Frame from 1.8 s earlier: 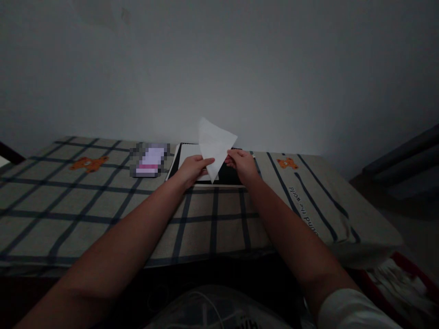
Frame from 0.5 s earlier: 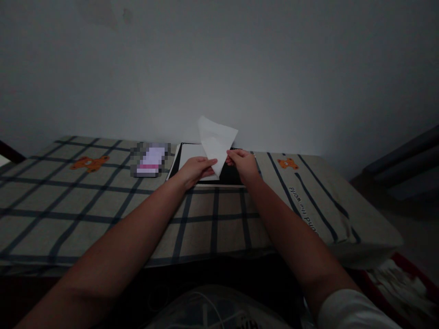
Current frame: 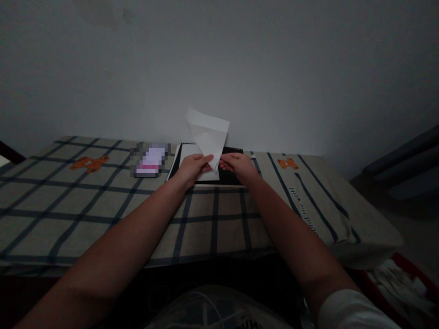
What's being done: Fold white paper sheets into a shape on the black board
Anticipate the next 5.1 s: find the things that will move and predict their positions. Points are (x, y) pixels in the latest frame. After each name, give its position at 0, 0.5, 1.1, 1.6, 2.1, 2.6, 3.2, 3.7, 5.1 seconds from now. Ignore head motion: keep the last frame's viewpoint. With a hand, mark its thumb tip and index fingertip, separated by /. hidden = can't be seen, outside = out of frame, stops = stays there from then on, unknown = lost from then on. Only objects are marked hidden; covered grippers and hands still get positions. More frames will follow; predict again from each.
folded white paper sheet: (211, 137) (214, 143) (209, 136) (211, 140) (210, 136) (200, 132) (204, 139) stops
left hand: (214, 156)/(212, 159) (217, 158)/(215, 162) (216, 157)/(213, 163) (220, 161)/(215, 166) (221, 162)/(217, 167) (216, 156)/(209, 162) (218, 158)/(210, 163) (217, 157)/(209, 162) (217, 163)/(221, 151)
right hand: (220, 155)/(220, 159) (220, 155)/(222, 159) (218, 157)/(219, 161) (218, 156)/(221, 160) (219, 158)/(220, 160) (215, 161)/(216, 165) (215, 163)/(216, 166) (214, 164)/(216, 167) (226, 161)/(224, 163)

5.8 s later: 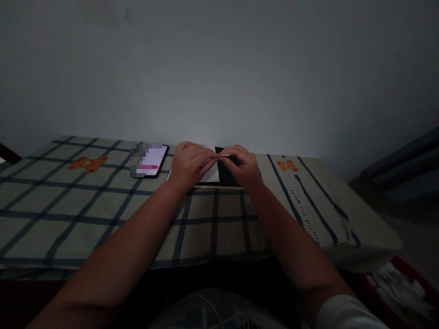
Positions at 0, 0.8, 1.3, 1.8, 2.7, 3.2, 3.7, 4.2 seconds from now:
folded white paper sheet: (214, 155) (220, 178) (211, 175) (213, 181) (222, 192) stops
left hand: (218, 161)/(217, 157) (221, 160)/(220, 158) (209, 155)/(208, 157) (214, 161)/(212, 164) (223, 167)/(220, 173) stops
right hand: (220, 158)/(220, 159) (236, 141)/(234, 147) (222, 173)/(217, 175) unknown

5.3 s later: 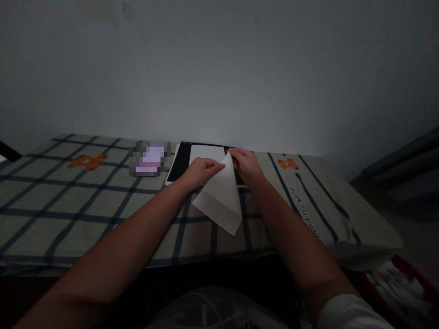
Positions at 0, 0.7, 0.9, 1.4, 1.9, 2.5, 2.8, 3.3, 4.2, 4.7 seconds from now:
folded white paper sheet: (222, 195) (222, 189) (222, 187) (220, 186) (221, 183) (224, 180) (221, 180) (218, 176) (225, 170) (223, 169)
left hand: (225, 166)/(222, 174) (222, 164)/(218, 170) (222, 165)/(216, 172) (220, 164)/(215, 169) (220, 166)/(213, 172) (220, 170)/(211, 176) (219, 165)/(213, 173) (216, 164)/(212, 170) (217, 168)/(211, 172) (215, 161)/(213, 166)
right hand: (229, 150)/(228, 153) (223, 157)/(224, 160) (225, 155)/(226, 158) (224, 156)/(225, 158) (225, 158)/(227, 161) (228, 156)/(229, 157) (227, 156)/(227, 158) (226, 159)/(226, 162) (230, 156)/(230, 158) (230, 156)/(229, 157)

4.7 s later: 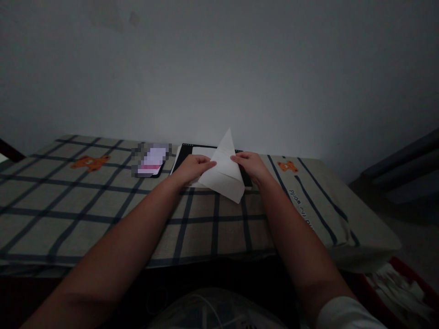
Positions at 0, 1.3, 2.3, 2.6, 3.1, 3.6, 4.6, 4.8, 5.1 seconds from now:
folded white paper sheet: (224, 171) (217, 166) (211, 158) (209, 155) (214, 164) (219, 183) (217, 201) stops
left hand: (217, 163)/(214, 167) (210, 156)/(208, 160) (203, 150)/(201, 153) (202, 150)/(200, 152) (207, 155)/(204, 160) (215, 164)/(213, 168) (219, 168)/(213, 172) (217, 166)/(210, 171) (217, 167)/(209, 173)
right hand: (231, 158)/(230, 159) (227, 163)/(227, 164) (227, 165)/(227, 166) (228, 164)/(227, 167) (227, 159)/(230, 166) (224, 166)/(224, 167) (218, 170)/(221, 174) stops

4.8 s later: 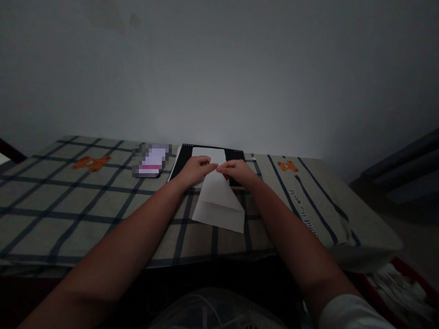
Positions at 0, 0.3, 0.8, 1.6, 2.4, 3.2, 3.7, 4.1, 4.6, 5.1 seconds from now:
folded white paper sheet: (219, 201) (218, 200) (218, 197) (217, 196) (222, 200) (219, 188) (220, 187) (225, 192) (219, 184) (219, 189)
left hand: (217, 166)/(210, 172) (217, 167)/(209, 173) (213, 159)/(211, 160) (214, 157)/(213, 162) (221, 166)/(215, 170) (213, 157)/(208, 162) (212, 158)/(213, 150) (218, 169)/(217, 170) (211, 163)/(211, 165) (218, 171)/(216, 174)

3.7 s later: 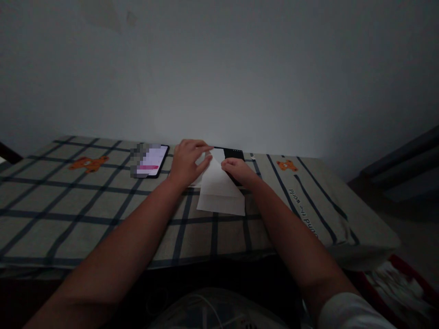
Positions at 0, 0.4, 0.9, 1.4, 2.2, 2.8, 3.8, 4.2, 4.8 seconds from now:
folded white paper sheet: (219, 187) (224, 192) (218, 184) (218, 189) (212, 168) (219, 159) (219, 140) (219, 144) (223, 141)
left hand: (211, 158)/(212, 150) (217, 169)/(216, 169) (210, 163)/(210, 165) (217, 171)/(215, 174) (199, 154)/(198, 158) (206, 156)/(205, 159) (208, 151)/(205, 152) (202, 142)/(202, 144) (207, 148)/(203, 153)
right hand: (222, 168)/(223, 171) (218, 169)/(220, 174) (223, 171)/(225, 175) (221, 173)/(222, 177) (236, 156)/(236, 158) (235, 151)/(235, 154) (233, 148)/(233, 155) (237, 146)/(236, 148) (238, 144)/(240, 149)

